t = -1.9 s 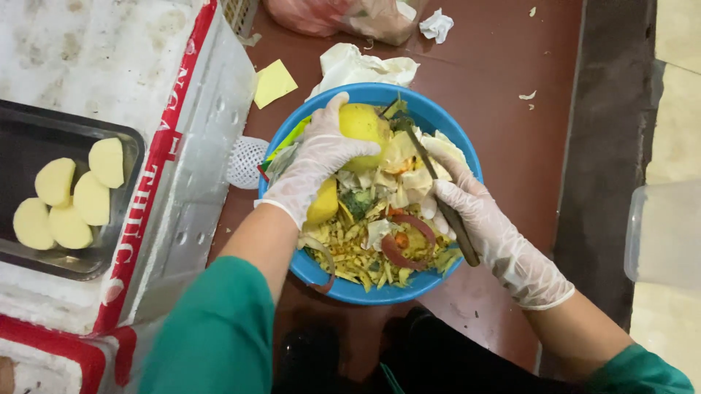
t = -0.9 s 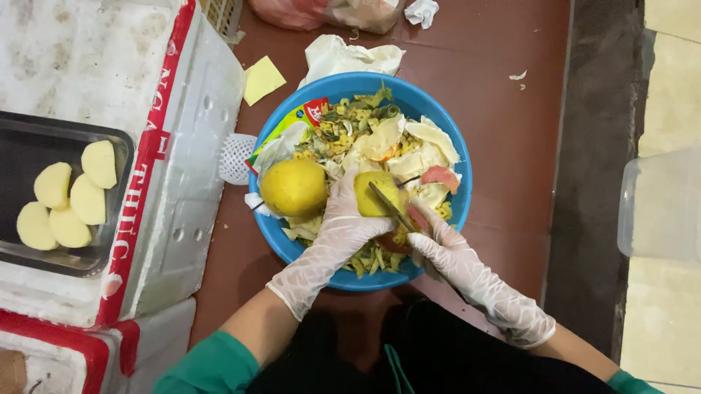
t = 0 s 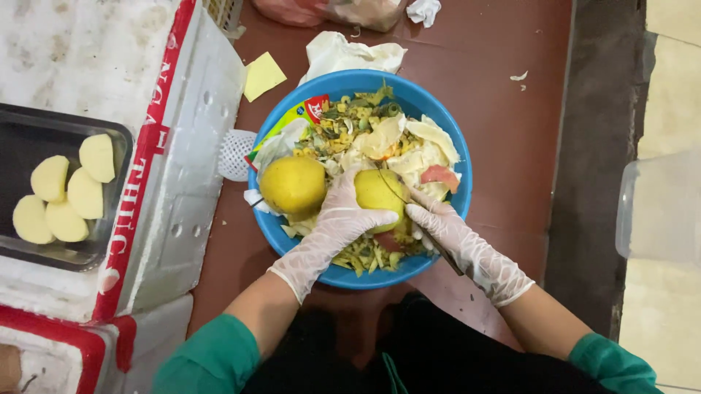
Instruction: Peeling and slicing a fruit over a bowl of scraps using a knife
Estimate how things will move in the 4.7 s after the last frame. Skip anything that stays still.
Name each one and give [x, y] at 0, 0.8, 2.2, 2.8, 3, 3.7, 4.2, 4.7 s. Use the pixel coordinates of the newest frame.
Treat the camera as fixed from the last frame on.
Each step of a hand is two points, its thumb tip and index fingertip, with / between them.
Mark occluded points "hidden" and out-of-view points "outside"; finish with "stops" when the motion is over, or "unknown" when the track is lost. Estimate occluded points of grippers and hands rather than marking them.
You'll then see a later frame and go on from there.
yellow pear: [379, 198] [381, 199] [386, 196] [386, 198] [384, 198] [367, 210] stops
left hand: [398, 218]/[362, 167] [395, 230]/[362, 173] [406, 221]/[372, 169] [402, 216]/[367, 168] [401, 216]/[369, 168] [346, 195]/[350, 177] [333, 193]/[342, 177] [333, 195]/[342, 170]
right hand: [407, 210]/[408, 193] [427, 202]/[420, 241] [406, 207]/[410, 198] [404, 210]/[410, 198] [405, 207]/[407, 202] [432, 204]/[416, 226] [405, 236]/[402, 194] [409, 222]/[401, 188]

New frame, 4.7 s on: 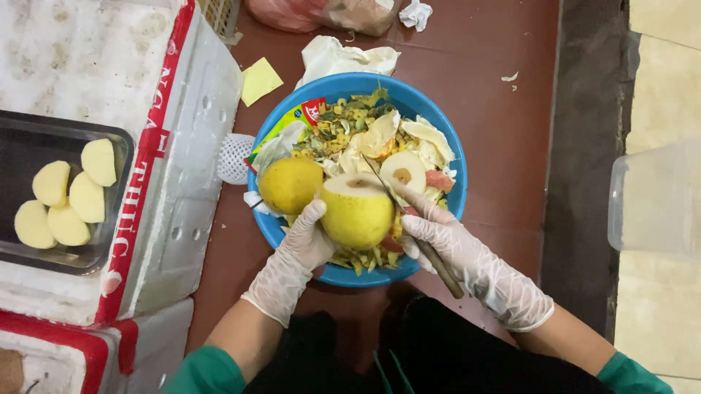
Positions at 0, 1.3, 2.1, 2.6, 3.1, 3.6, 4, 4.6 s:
yellow pear: [357, 210] [366, 198] [370, 200] [370, 195] [369, 200] [362, 216] [372, 217] [366, 229]
dark-bladed knife with wooden handle: [412, 228] [410, 208] [421, 210] [416, 206] [418, 209] [415, 223] [425, 225] [430, 232]
left hand: [328, 196]/[336, 172] [342, 175]/[353, 169] [332, 180]/[355, 177] [330, 173]/[360, 180] [328, 170]/[361, 180] [332, 169]/[367, 182] [341, 166]/[377, 181] [338, 180]/[374, 196]
right hand: [402, 220]/[395, 188] [403, 219]/[410, 176] [411, 209]/[408, 168] [405, 213]/[408, 172] [410, 216]/[408, 177] [411, 226]/[398, 190] [421, 217]/[411, 192] [428, 204]/[427, 241]

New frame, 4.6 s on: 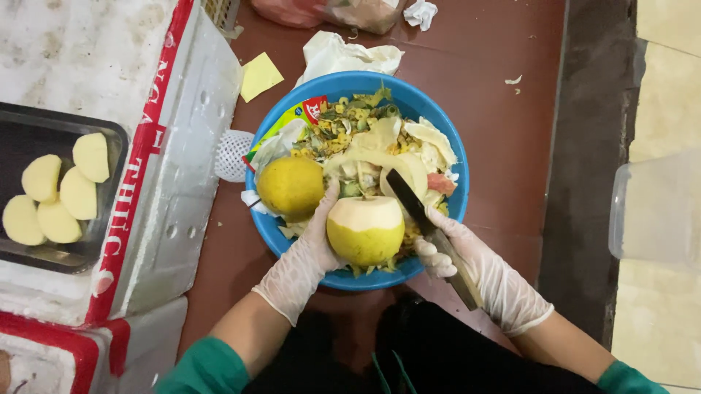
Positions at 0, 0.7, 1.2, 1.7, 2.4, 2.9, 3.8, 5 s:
yellow pear: [366, 230] [383, 213] [386, 209] [385, 215] [387, 217] [396, 199] [391, 206] [387, 201]
dark-bladed knife with wooden handle: [430, 234] [432, 215] [437, 218] [428, 236] [437, 236] [440, 229] [443, 229] [440, 222]
left hand: [339, 179]/[375, 196] [348, 169]/[379, 182] [357, 176]/[376, 179] [356, 170]/[386, 180] [364, 169]/[389, 177] [378, 175]/[388, 167] [364, 186]/[378, 170] [360, 187]/[375, 172]
right hand: [429, 205]/[427, 244] [422, 221]/[430, 177] [425, 215]/[442, 170] [419, 237]/[425, 192] [433, 230]/[431, 203] [429, 232]/[438, 187] [444, 224]/[438, 193] [438, 219]/[433, 187]

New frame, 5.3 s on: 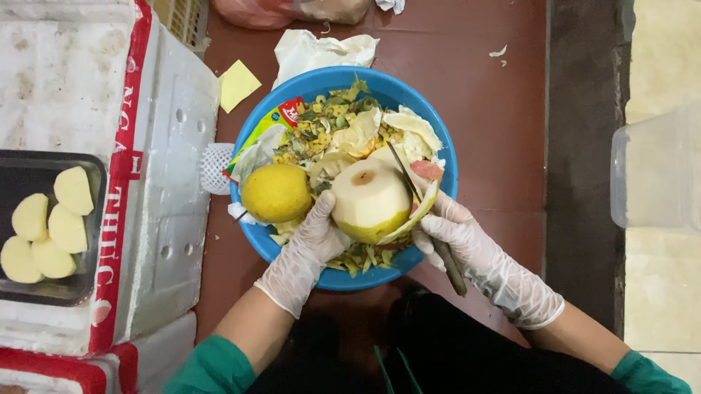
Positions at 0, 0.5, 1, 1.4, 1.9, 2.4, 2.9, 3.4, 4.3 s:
yellow pear: [370, 200] [369, 205] [368, 199] [364, 199] [361, 205] [348, 196] [352, 193] [361, 196] [365, 193]
dark-bladed knife with wooden handle: [425, 217] [420, 214] [415, 219] [417, 217] [421, 220] [429, 222] [417, 226] [412, 232] [403, 235]
left hand: [335, 187]/[358, 171] [333, 192]/[361, 175] [338, 180]/[358, 176] [334, 188]/[349, 170] [334, 189]/[351, 169] [354, 194]/[345, 152] [323, 168]/[328, 164] [341, 175]/[342, 162] [354, 190]/[345, 153]
right hand: [422, 220]/[411, 179] [419, 220]/[413, 186] [401, 227]/[406, 169] [408, 224]/[404, 177] [424, 218]/[412, 191] [426, 198]/[407, 217] [425, 219]/[398, 182] [423, 224]/[399, 189] [392, 226]/[389, 179]

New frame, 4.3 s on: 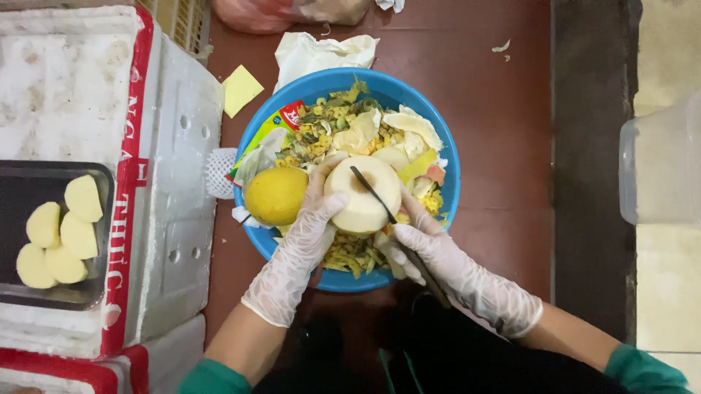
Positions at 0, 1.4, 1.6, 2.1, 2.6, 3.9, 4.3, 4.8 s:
yellow pear: [363, 194] [373, 194] [374, 192] [376, 190] [372, 194] [365, 195] [367, 200] [376, 202]
left hand: [350, 191]/[342, 154] [364, 192]/[351, 159] [376, 203]/[353, 159] [389, 208]/[357, 156] [369, 200]/[343, 155] [350, 192]/[352, 174] [353, 191]/[355, 173] [390, 212]/[349, 166]

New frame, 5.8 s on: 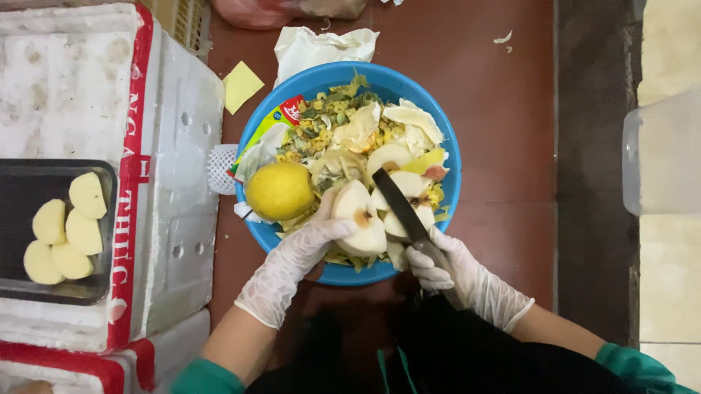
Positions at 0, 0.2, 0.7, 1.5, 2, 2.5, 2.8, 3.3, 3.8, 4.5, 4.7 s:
yellow pear: [357, 219] [340, 207] [348, 205] [343, 191] [350, 202] [346, 197] [349, 198] [344, 196] [340, 211] [312, 216] [320, 213]
dark-bladed knife with wooden handle: [418, 236] [425, 248] [399, 246] [388, 241] [383, 233] [379, 230] [378, 229] [389, 229] [384, 223] [382, 218] [394, 205]
left hand: [363, 233]/[354, 183] [312, 184]/[342, 177] [328, 170]/[352, 167] [316, 171]/[336, 166] [321, 173]/[342, 168] [322, 186]/[314, 161] [322, 182]/[308, 145] [352, 195]/[306, 133] [331, 191]/[305, 145] [277, 183]/[304, 175] [294, 191]/[307, 176]
right hand: [433, 228]/[430, 262] [435, 219]/[439, 270] [396, 252]/[380, 192] [398, 254]/[375, 201] [376, 247]/[377, 187] [377, 240]/[377, 188] [371, 229]/[374, 180] [380, 227]/[367, 180] [380, 227]/[369, 184] [370, 209]/[361, 178] [388, 205]/[374, 177]

